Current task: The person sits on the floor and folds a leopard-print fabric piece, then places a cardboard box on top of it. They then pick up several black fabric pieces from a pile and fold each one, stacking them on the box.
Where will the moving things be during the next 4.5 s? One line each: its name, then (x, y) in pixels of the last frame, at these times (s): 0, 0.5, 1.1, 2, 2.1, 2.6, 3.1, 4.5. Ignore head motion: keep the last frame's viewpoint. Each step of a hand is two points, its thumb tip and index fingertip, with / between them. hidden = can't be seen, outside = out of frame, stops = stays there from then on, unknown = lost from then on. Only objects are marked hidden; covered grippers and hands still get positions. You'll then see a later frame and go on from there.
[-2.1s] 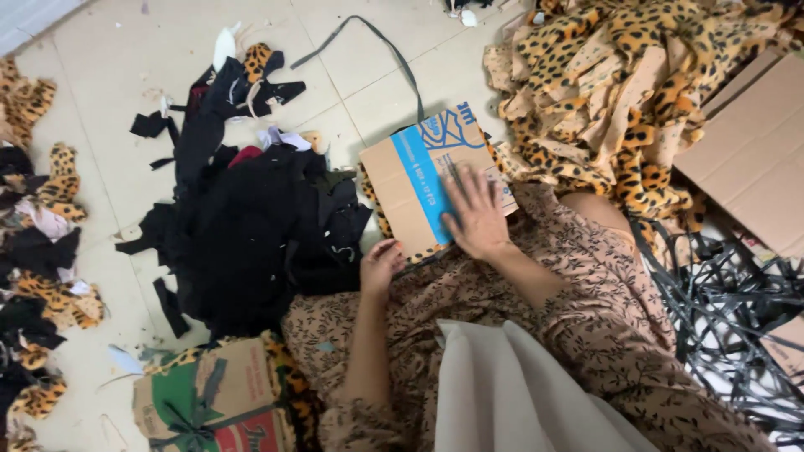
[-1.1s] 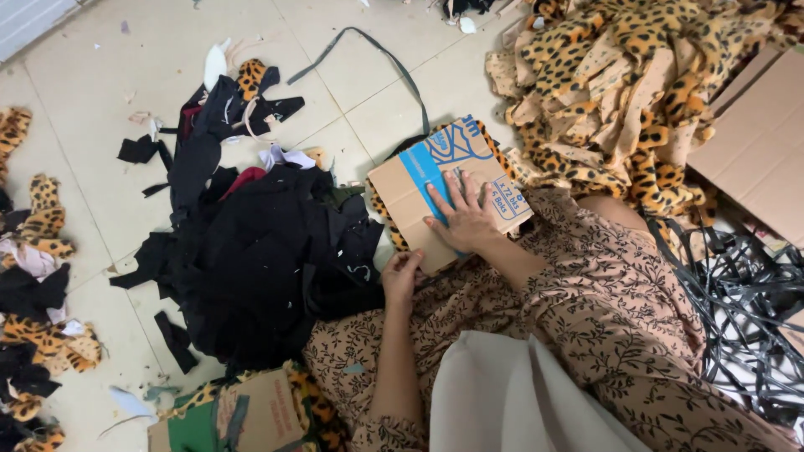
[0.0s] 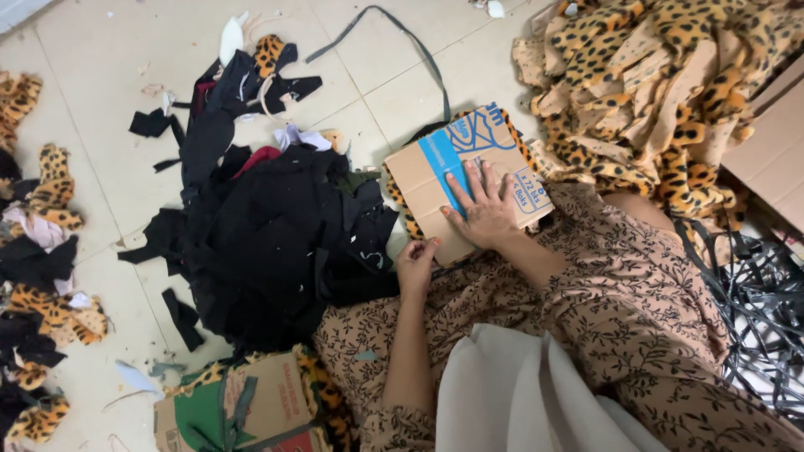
black fabric piece with white flecks: hidden hidden (284, 254) (355, 278) (377, 266) (447, 211) (455, 189) (445, 190)
left hand: (438, 238)/(433, 244) (439, 239)/(432, 241) (286, 272)/(239, 281) (305, 309)/(309, 270) (336, 282)/(339, 252) (424, 224)/(412, 198) (433, 217)/(415, 209) (421, 201)/(386, 168)
right hand: (442, 209)/(447, 176) (441, 210)/(446, 176) (325, 296)/(303, 279) (399, 201)/(355, 230) (426, 229)/(413, 238) (476, 200)/(483, 179) (486, 184)/(500, 158) (454, 153)/(463, 145)

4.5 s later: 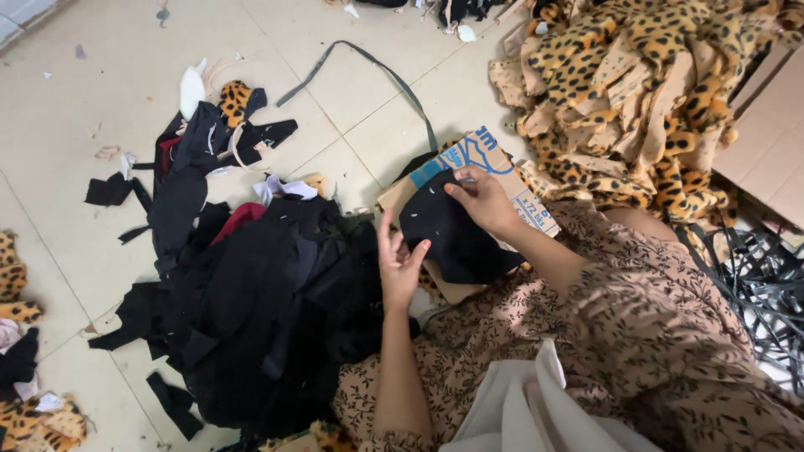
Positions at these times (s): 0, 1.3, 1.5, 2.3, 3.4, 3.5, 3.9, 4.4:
black fabric piece with white flecks: (442, 223) (422, 205) (450, 216) stops
left hand: (423, 243)/(381, 213) (417, 238)/(398, 221) (437, 241)/(436, 232) (464, 261)/(459, 242) (442, 268)/(429, 245) (443, 266)/(435, 246) (455, 294)/(445, 290) (452, 280)/(445, 270)
right hand: (447, 186)/(455, 177) (460, 209)/(462, 182) (461, 275)/(470, 251) (469, 251)/(458, 233) (481, 222)/(494, 199) (480, 227)/(489, 206) (481, 226)/(470, 214) (471, 227)/(469, 218)

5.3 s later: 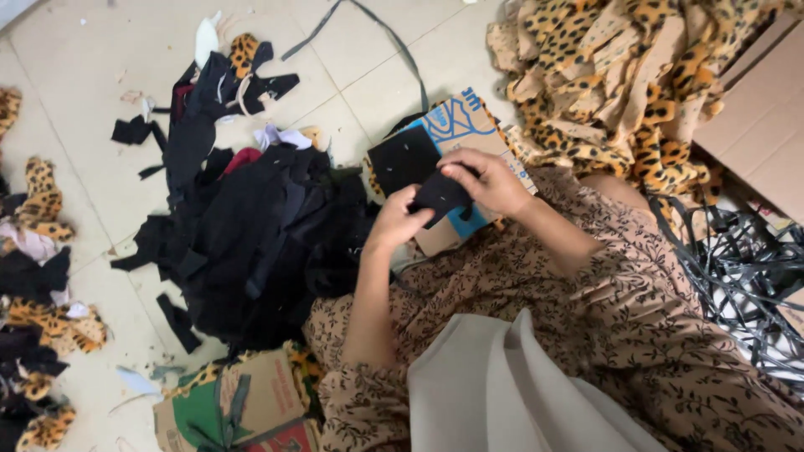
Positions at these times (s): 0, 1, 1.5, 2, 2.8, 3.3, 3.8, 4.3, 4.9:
black fabric piece with narrow tail: (442, 193) (434, 150) (438, 149) (436, 145) (437, 148) (434, 145) (431, 153) (438, 131) (438, 131)
left hand: (432, 212)/(433, 193) (396, 150)/(389, 139) (397, 154)/(395, 143) (436, 134)/(400, 96) (392, 152)/(378, 141) (385, 157)/(369, 150) (378, 164)/(363, 157) (274, 241)/(271, 234) (266, 270)/(266, 273)
right hand: (442, 168)/(436, 162) (480, 115)/(473, 106) (481, 121)/(474, 110) (428, 141)/(427, 128) (480, 108)/(487, 90) (478, 102)/(477, 89) (449, 143)/(450, 111) (415, 217)/(403, 184) (336, 274)/(324, 260)

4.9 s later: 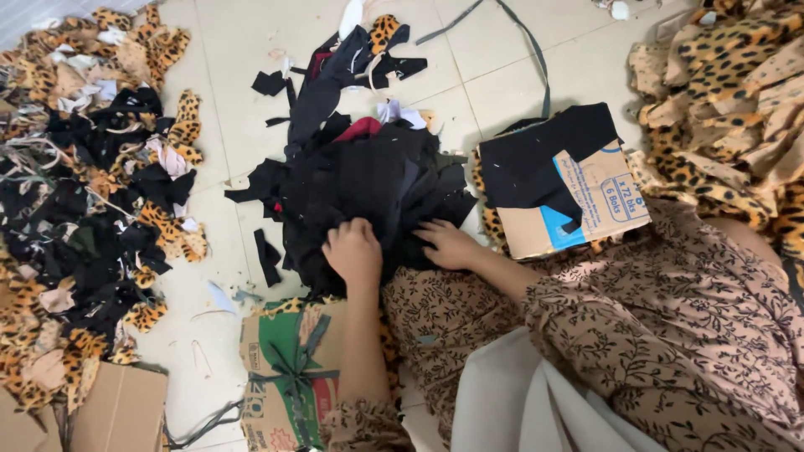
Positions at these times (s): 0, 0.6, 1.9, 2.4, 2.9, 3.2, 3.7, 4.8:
wide black fabric piece: (400, 245) (424, 251) (561, 259) (572, 208) (579, 203) (584, 194) (592, 180) (608, 162)
left hand: (368, 226)/(366, 230) (442, 262)/(443, 265) (518, 215)/(516, 204) (523, 206)/(512, 194) (516, 197)/(508, 192) (532, 172)/(526, 159) (554, 137)/(547, 129) (581, 111)/(579, 106)
right hand: (422, 249)/(413, 234) (429, 214)/(450, 215) (550, 268)/(550, 245) (620, 202)/(609, 184) (638, 191)/(632, 173) (651, 193)/(647, 180) (648, 209)/(644, 207) (648, 215)/(645, 208)

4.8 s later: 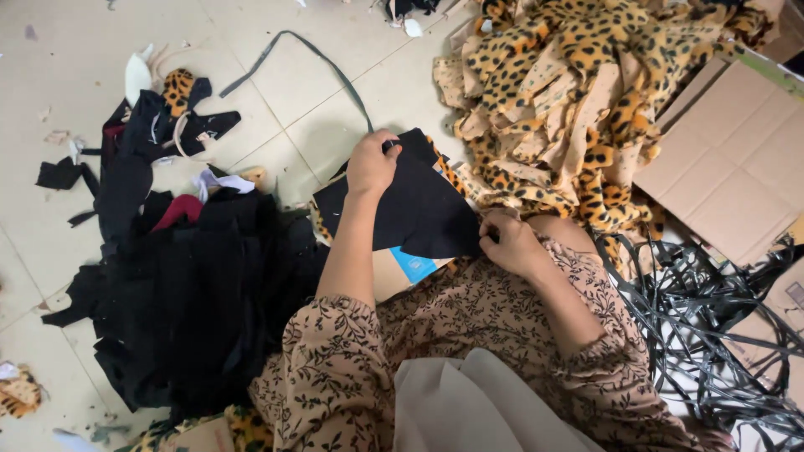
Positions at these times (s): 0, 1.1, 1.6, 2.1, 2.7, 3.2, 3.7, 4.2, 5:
wide black fabric piece: (425, 207) (417, 194) (421, 188) (424, 189) (398, 205) stops
long black fabric strip: (211, 286) (211, 286) (211, 286) (211, 286) (211, 286) (211, 286) (205, 323) (231, 320) (333, 304)
left hand: (400, 146)/(398, 141) (381, 129)/(374, 115) (415, 126)/(396, 135) (398, 129)/(391, 126) (370, 247)/(364, 226) (213, 320)/(172, 321) (189, 346)/(193, 352) (213, 364)/(223, 364) (316, 283)/(316, 281)
right hand: (481, 240)/(478, 233) (453, 230)/(458, 201) (409, 230)/(409, 193) (410, 231)/(412, 193) (406, 231)/(402, 196) (305, 286)/(293, 259) (204, 318)/(235, 308) (254, 319)/(261, 311) (369, 327)/(372, 301)

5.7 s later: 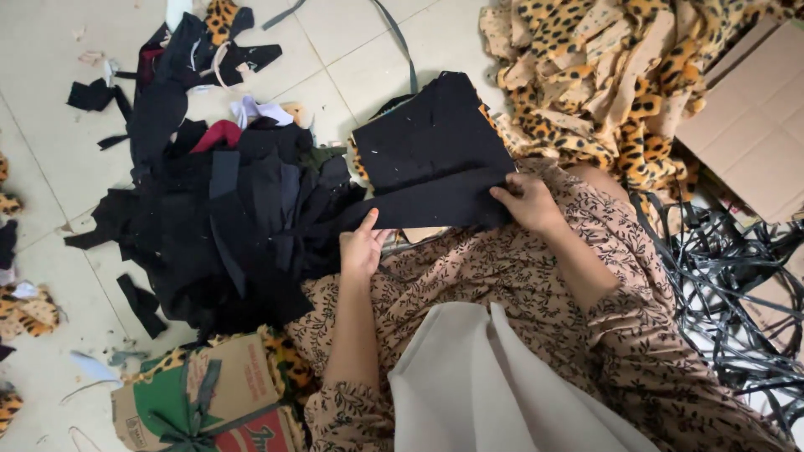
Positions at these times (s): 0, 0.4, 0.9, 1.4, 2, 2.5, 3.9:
long black fabric strip: (427, 205) (427, 202) (416, 205) (429, 198) (440, 196) stops
left hand: (380, 208)/(373, 217) (384, 214)/(377, 221) (388, 218)/(376, 218) (396, 201)/(382, 200) (401, 191)/(399, 182) (386, 192)/(369, 188) (400, 209)/(398, 195)
right hand: (489, 190)/(500, 194) (494, 186)/(505, 148) (439, 215)/(437, 181) (437, 214)/(436, 179) (456, 209)/(453, 165) (433, 228)/(447, 196) (437, 219)/(437, 182)

